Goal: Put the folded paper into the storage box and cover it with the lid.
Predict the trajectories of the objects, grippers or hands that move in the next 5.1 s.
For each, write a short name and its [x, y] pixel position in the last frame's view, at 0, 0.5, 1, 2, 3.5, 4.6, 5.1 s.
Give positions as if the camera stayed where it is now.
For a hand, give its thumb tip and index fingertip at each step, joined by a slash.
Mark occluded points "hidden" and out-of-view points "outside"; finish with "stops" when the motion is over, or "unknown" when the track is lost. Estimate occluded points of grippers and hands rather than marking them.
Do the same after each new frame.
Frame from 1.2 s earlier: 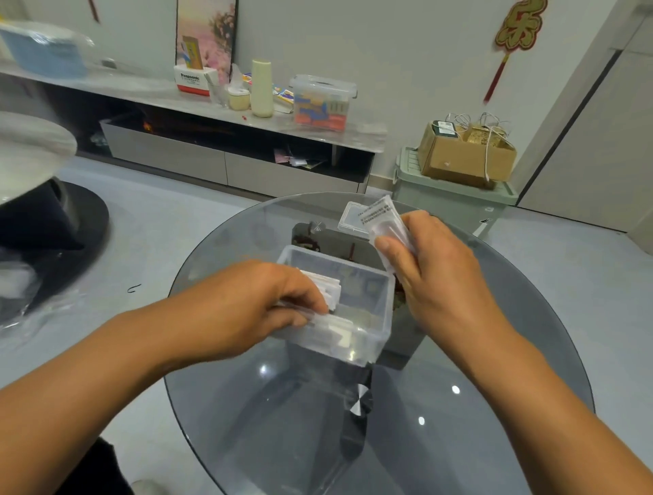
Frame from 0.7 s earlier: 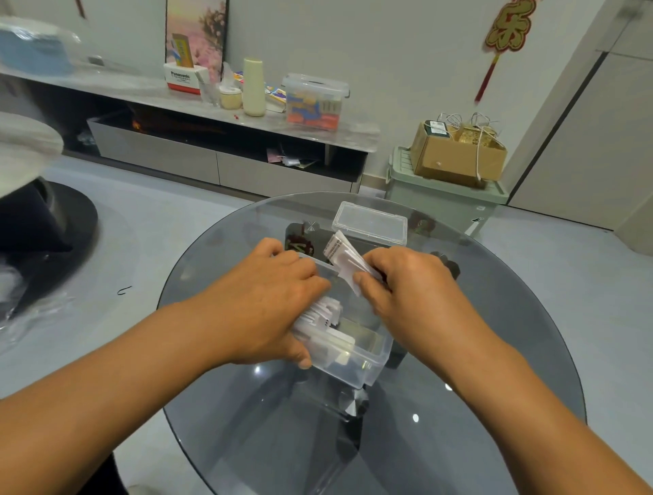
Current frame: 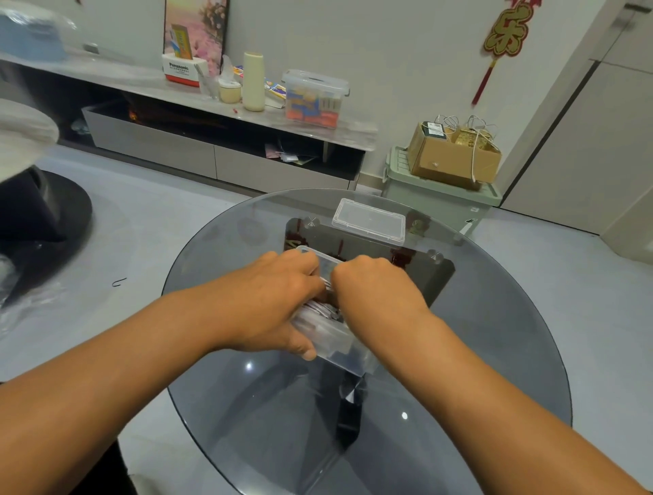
stack of folded white paper: [326, 304] [315, 301] [320, 288] [319, 291] [321, 282] [364, 238] [364, 238]
clear plastic storage box: [329, 322] [331, 317] [336, 310] [339, 302] [340, 294] [373, 260] [373, 260]
left hand: [324, 353]/[330, 303] [312, 282]/[318, 244] [321, 286]/[331, 241] [309, 291]/[309, 254] [302, 281]/[295, 247] [323, 184]/[319, 194] [349, 192]/[340, 203]
right hand: [355, 287]/[346, 294] [323, 291]/[336, 301] [329, 305]/[349, 295] [328, 299]/[343, 298] [341, 276]/[346, 281] [402, 188]/[395, 203] [402, 210]/[406, 219]

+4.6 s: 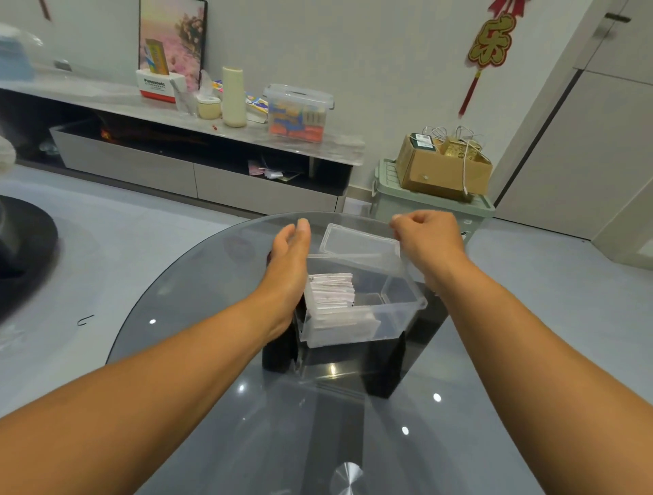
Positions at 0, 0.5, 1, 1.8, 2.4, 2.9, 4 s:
clear plastic lid: [359, 245] [365, 243] [375, 237] [364, 272] [369, 278] [374, 278] [397, 261]
left hand: [305, 217]/[302, 224] [337, 219]/[328, 229] [332, 233]/[323, 237] [327, 259]/[309, 240] [333, 262]/[316, 285] [330, 265]/[324, 275] [364, 217]/[333, 186]
right hand: [396, 215]/[389, 232] [396, 235]/[401, 244] [411, 225]/[420, 230] [410, 261]/[410, 265] [416, 271]/[413, 274] [426, 272]/[409, 288] [450, 266]/[430, 279]

